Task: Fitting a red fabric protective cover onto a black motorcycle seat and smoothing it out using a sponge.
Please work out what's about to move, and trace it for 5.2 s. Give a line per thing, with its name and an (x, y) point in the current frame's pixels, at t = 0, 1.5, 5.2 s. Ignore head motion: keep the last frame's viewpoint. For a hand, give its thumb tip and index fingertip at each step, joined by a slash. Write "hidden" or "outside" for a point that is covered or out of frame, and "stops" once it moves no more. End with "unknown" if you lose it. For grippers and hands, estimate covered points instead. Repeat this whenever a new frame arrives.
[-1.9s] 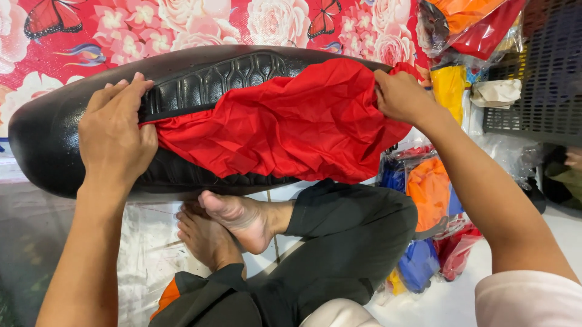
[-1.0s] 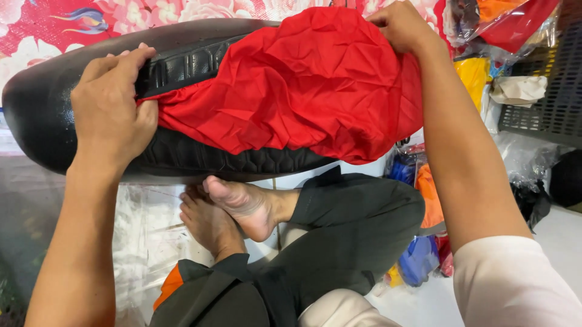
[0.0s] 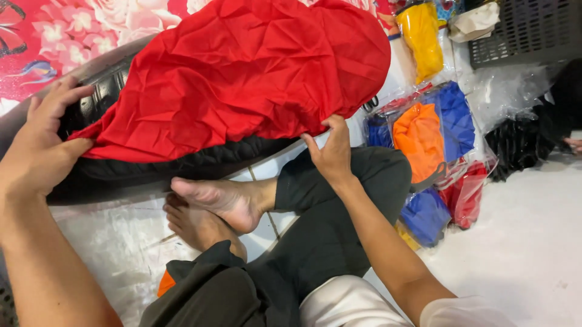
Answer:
red fabric seat cover: (250, 80) (263, 100) (229, 90)
left hand: (88, 145)/(93, 94) (73, 138)/(104, 119) (18, 115)/(33, 103)
right hand: (303, 136)/(321, 124) (169, 264)/(138, 232) (398, 206)/(397, 214)

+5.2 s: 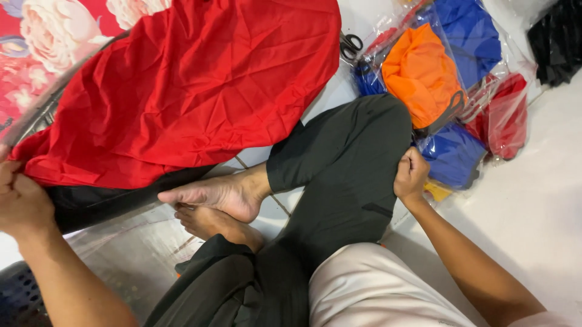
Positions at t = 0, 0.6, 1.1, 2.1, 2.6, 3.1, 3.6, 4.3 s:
red fabric seat cover: (195, 86) (213, 95) (189, 89) (170, 69) (170, 78) (164, 86) (159, 86) (178, 99)
yellow sponge: hidden hidden hidden (278, 87) (278, 87) (291, 71) (305, 52) (344, 39)
left hand: (17, 179)/(24, 164) (27, 184)/(30, 170) (27, 190)/(28, 177) (28, 216)/(31, 205) (21, 212)/(19, 202) outside outside (11, 188)/(13, 171)
right hand: (406, 158)/(406, 168) (403, 143)/(408, 153) (412, 160)/(406, 168) (422, 127)/(410, 122) (284, 102)/(288, 108) (290, 82)/(287, 73) (307, 14)/(297, 25) (378, 2)/outside

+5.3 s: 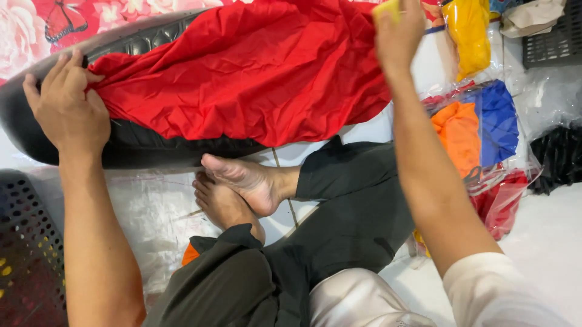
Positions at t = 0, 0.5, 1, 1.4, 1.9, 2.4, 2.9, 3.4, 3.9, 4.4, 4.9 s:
yellow sponge: (387, 11) (280, 28) (311, 44) (447, 61) (268, 154) (366, 96) (426, 85) (402, 108) (238, 179) (417, 65) (414, 47)
right hand: (387, 16)/(392, 7) (276, 16)/(279, 3) (306, 39)/(297, 20) (454, 51)/(463, 45) (268, 154)/(267, 140) (365, 89)/(373, 77) (433, 81)/(440, 74) (410, 101)/(421, 99) (259, 173)/(252, 171) (412, 60)/(423, 56) (421, 44)/(421, 35)

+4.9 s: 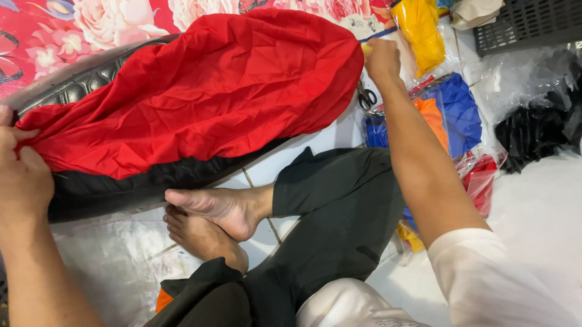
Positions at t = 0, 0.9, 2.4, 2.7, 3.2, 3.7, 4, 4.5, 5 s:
red fabric seat cover: (214, 95) (213, 94) (213, 94) (214, 94) (211, 91) (210, 93) (207, 94) (204, 105) (199, 109)
yellow sponge: (366, 51) (362, 85) (341, 112) (326, 124) (362, 76) (256, 137) (303, 113) (282, 96) (265, 29)
left hand: (16, 153)/(32, 134) (17, 150)/(31, 134) (19, 153)/(33, 138) (19, 157)/(47, 149) (16, 164)/(42, 159) (14, 167)/(39, 161) (14, 167)/(38, 161) (24, 166)/(39, 168) (25, 171)/(43, 168)
right hand: (372, 47)/(370, 38) (369, 75)/(367, 73) (345, 118)/(351, 122) (326, 124)/(333, 126) (359, 75)/(371, 70) (272, 140)/(271, 130) (296, 124)/(302, 119) (274, 100)/(282, 89) (271, 34)/(269, 23)

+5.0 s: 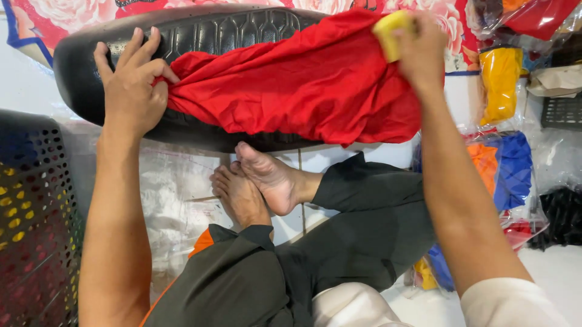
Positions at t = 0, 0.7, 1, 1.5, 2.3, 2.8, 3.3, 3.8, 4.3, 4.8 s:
red fabric seat cover: (309, 84) (314, 83) (325, 77) (307, 81) (290, 76) (295, 80) (292, 70) (290, 69) (297, 68) (297, 67)
yellow sponge: (393, 35) (367, 39) (227, 80) (442, 19) (451, 31) (280, 57) (420, 88) (442, 54) (475, 118) (476, 110)
left hand: (154, 84)/(169, 88) (156, 91)/(174, 90) (150, 91)/(174, 84) (138, 86)/(163, 71) (123, 60)/(117, 43) (134, 58)/(119, 52) (126, 53)/(120, 50) (128, 54)/(121, 50) (131, 53)/(122, 51) (133, 58)/(124, 55)
right hand: (396, 40)/(399, 30) (366, 39)/(377, 34) (234, 77)/(242, 69) (442, 12)/(452, 10) (451, 21)/(459, 24) (282, 52)/(289, 43) (420, 85)/(431, 84) (438, 52)/(447, 49) (474, 109)/(478, 108) (473, 104)/(478, 106)

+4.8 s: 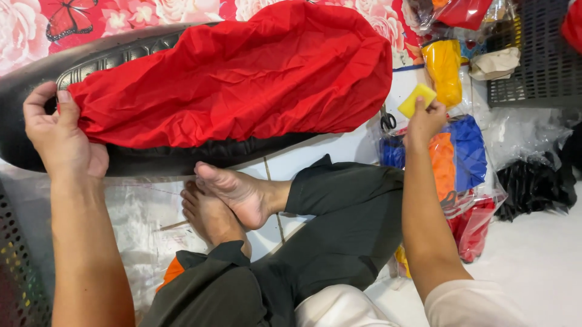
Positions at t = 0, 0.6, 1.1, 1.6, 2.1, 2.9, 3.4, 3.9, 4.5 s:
red fabric seat cover: (241, 80) (246, 84) (249, 83) (253, 82) (250, 82) (249, 84) (252, 86) (247, 87) (284, 85)
yellow sponge: (418, 100) (429, 81) (383, 107) (392, 112) (380, 122) (353, 142) (378, 118) (356, 140) (350, 151)
left hand: (62, 91)/(51, 89) (71, 94)/(59, 90) (69, 93)/(56, 87) (71, 96)/(56, 88) (71, 95)/(58, 88) (70, 94)/(57, 89) (72, 96)/(59, 90) (75, 98)/(63, 90) (165, 85)/(160, 73)
right hand: (415, 96)/(419, 97) (434, 83)/(434, 82) (384, 102)/(384, 102) (397, 109)/(391, 110) (385, 118)/(378, 123) (358, 134)/(353, 139) (374, 140)/(364, 128) (359, 131)/(357, 136) (371, 111)/(361, 111)

